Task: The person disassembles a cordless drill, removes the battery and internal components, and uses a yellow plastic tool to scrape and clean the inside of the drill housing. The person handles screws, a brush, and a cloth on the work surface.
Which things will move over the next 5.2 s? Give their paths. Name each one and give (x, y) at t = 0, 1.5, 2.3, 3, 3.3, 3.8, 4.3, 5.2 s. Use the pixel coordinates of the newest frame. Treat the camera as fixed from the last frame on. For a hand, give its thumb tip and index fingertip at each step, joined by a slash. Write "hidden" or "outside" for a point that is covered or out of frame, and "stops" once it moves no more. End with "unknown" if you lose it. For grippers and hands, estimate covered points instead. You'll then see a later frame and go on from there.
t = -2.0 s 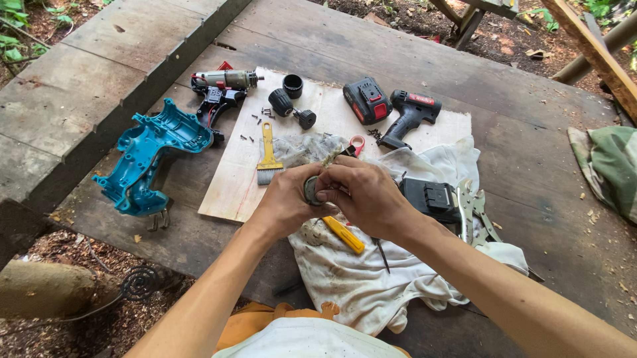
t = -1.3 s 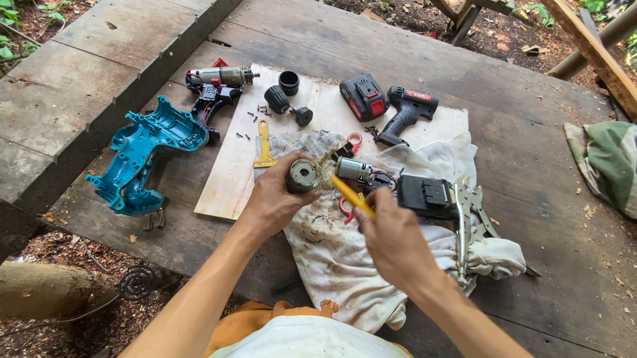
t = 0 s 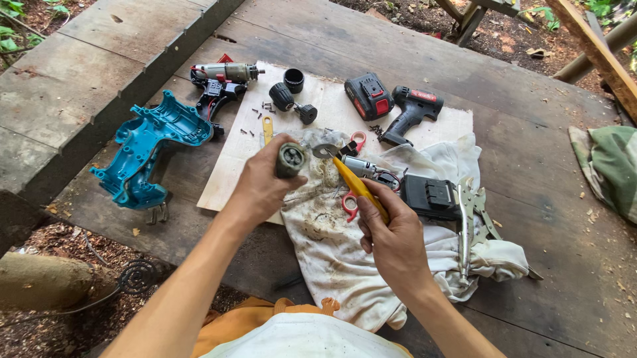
drill gearbox with black chuck: (291, 160) (298, 162) (302, 144) (305, 142) (303, 145) (283, 155) (294, 158) (303, 166)
yellow tester screwdriver: (358, 188) (335, 178) (334, 158) (343, 168) (349, 176) (346, 208) (331, 211) (338, 220)
flat metal disc washer: (324, 151) (312, 211) stops
thin dark metal ring washer: hidden hidden hidden (315, 129) (329, 147) (325, 197) (313, 198) (313, 198)
left hand: (308, 180)/(300, 148) (319, 181)/(309, 153) (321, 164)/(310, 135) (326, 163)/(313, 127) (320, 168)/(310, 137) (300, 176)/(288, 146) (312, 179)/(302, 148) (316, 183)/(311, 151)
right hand: (360, 201)/(353, 184) (337, 177)/(336, 180) (345, 160)/(331, 166) (357, 167)/(339, 166) (363, 174)/(340, 171) (357, 207)/(345, 214) (335, 198)/(346, 189) (320, 166)/(321, 164)

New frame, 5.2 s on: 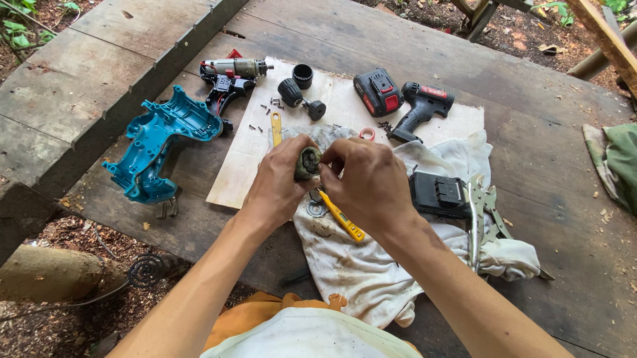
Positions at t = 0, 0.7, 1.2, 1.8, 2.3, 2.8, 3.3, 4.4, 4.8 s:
small metal planet gear: hidden hidden (318, 168) (345, 202) (364, 225) stops
round metal gear carrier: hidden hidden hidden hidden (320, 155) (322, 157) (324, 160) (345, 206) (345, 204)
left hand: (320, 181)/(315, 148) (320, 180)/(312, 149) (314, 178)/(315, 148) (325, 173)/(314, 145) (330, 175)/(325, 145) (326, 172)/(324, 148) (332, 173)/(321, 147) (334, 181)/(319, 151) (336, 183)/(325, 151)
right hand: (324, 164)/(326, 161) (322, 160)/(324, 153) (320, 169)/(328, 168) (364, 225)/(375, 221) (347, 170)/(347, 168) (324, 174)/(340, 164) (335, 170)/(347, 163) (355, 208)/(362, 204) (378, 217)/(398, 209)

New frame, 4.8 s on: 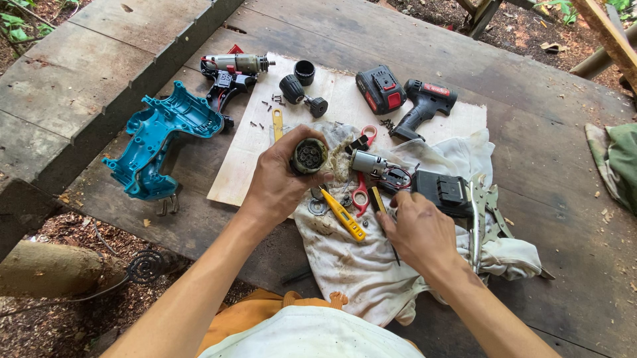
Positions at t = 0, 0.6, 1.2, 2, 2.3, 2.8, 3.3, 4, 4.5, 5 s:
drill gearbox with black chuck: (309, 156) (308, 152) (319, 159) (317, 161) (305, 158) (300, 155) (288, 138) (299, 137) (296, 120) (286, 115)
metal ring gear: (310, 154) (309, 149) (321, 157) (319, 158) (327, 147) (351, 166) (356, 186) (355, 186) stops
left hand: (337, 180)/(326, 148) (336, 172)/(320, 143) (327, 164)/(322, 145) (319, 158)/(317, 148) (322, 161)/(308, 146) (339, 166)/(308, 145) (327, 148)/(298, 127) (300, 129)/(308, 104) (272, 83)/(305, 71) (249, 69)/(308, 70)
right hand: (379, 215)/(399, 206) (379, 202)/(386, 204) (330, 167)/(325, 182) (325, 166)/(316, 188) (339, 159)/(330, 178) (363, 172)/(352, 190) (366, 190)/(352, 207) (364, 195)/(353, 210) stops

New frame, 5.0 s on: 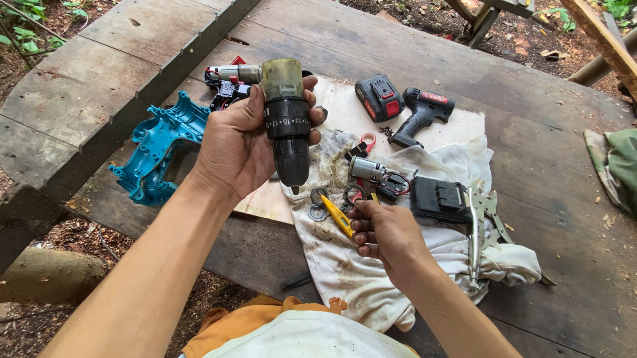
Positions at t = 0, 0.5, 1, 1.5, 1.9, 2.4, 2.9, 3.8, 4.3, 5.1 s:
drill gearbox with black chuck: (287, 121) (280, 123) (267, 119) (278, 121) (278, 120) (305, 133) (322, 145) (316, 145) (321, 149) (323, 155)
metal ring gear: (353, 195) (353, 197) (354, 199) (356, 201) (357, 201) (360, 203) (360, 206) (366, 194) (352, 146) (333, 149)
left hand: (250, 77)/(308, 78) (241, 78)/(304, 76) (226, 76)/(297, 69) (238, 76)/(296, 69) (239, 77)/(294, 69) (294, 131)/(308, 83) (311, 172)/(330, 111) (316, 173)/(319, 116) (326, 176)/(322, 125) (333, 180)/(325, 132)
right hand: (362, 203)/(351, 218) (361, 205)/(352, 220) (361, 207)/(353, 222) (362, 209)/(354, 224) (365, 209)/(355, 224) (363, 211)/(356, 226) (366, 213)/(358, 227) (376, 201)/(363, 216) (365, 160)/(351, 184) (344, 154)/(333, 182)

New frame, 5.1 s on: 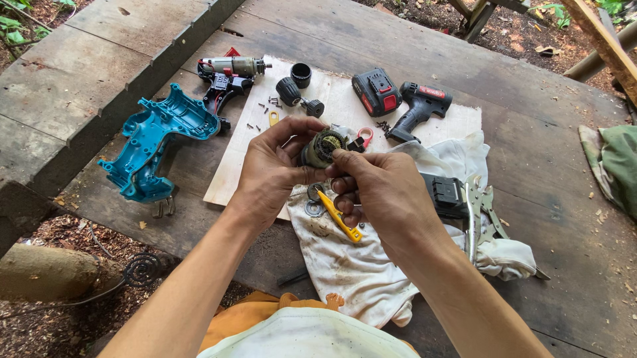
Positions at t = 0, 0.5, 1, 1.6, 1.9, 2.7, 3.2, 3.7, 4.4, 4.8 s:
drill gearbox with black chuck: (320, 151) (321, 159) (320, 156) (321, 159) (321, 158) (318, 166) (319, 176) (324, 173) (320, 152) (319, 146)
metal ring gear: (330, 145) (329, 154) (328, 151) (326, 152) (327, 151) (324, 158) (325, 170) (329, 167) (323, 146) (322, 143)
left hand: (330, 176)/(323, 127) (325, 185)/(324, 137) (329, 182)/(325, 138) (331, 184)/(327, 133) (330, 182)/(328, 133) (332, 191)/(327, 137) (331, 201)/(328, 152) (333, 201)/(333, 150) (328, 170)/(325, 129) (322, 160)/(326, 133)
right hand: (341, 150)/(330, 178) (341, 160)/(339, 188) (338, 156)/(332, 189) (356, 146)/(339, 182) (342, 157)/(333, 182) (335, 167)/(339, 160) (334, 178)/(330, 173) (340, 173)/(337, 170) (340, 163)/(338, 161) (340, 155)/(337, 159)

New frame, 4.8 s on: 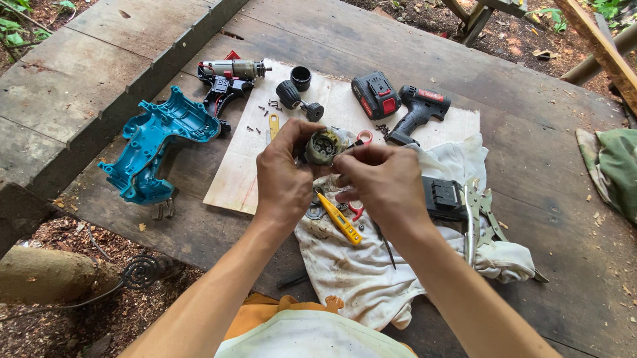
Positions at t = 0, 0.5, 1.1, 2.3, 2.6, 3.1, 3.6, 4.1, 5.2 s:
drill gearbox with black chuck: (320, 148) (316, 143) (306, 149) (306, 158) (307, 160) (310, 160) (307, 163) (311, 164) (318, 172)
metal ring gear: (322, 145) (317, 140) (308, 146) (308, 155) (310, 157) (312, 157) (310, 160) (314, 161) hidden
round metal gear carrier: (342, 207) (342, 207) (342, 207) (342, 207) (342, 207) (343, 207) (343, 206) (349, 189) (325, 170)
left hand: (323, 162)/(327, 135) (319, 156)/(321, 127) (318, 168)/(309, 135) (315, 175)/(310, 142) (316, 178)/(312, 143) (313, 176)/(314, 145) (313, 177)/(314, 146) (312, 176)/(317, 147) (322, 183)/(330, 154)
right hand: (340, 157)/(337, 161) (348, 152)/(347, 148) (339, 202)/(349, 201) (349, 183)/(361, 177) (371, 217)/(380, 190) (339, 209)/(352, 199) (347, 215)/(355, 201) (348, 189)/(353, 188) (339, 171)/(330, 164)

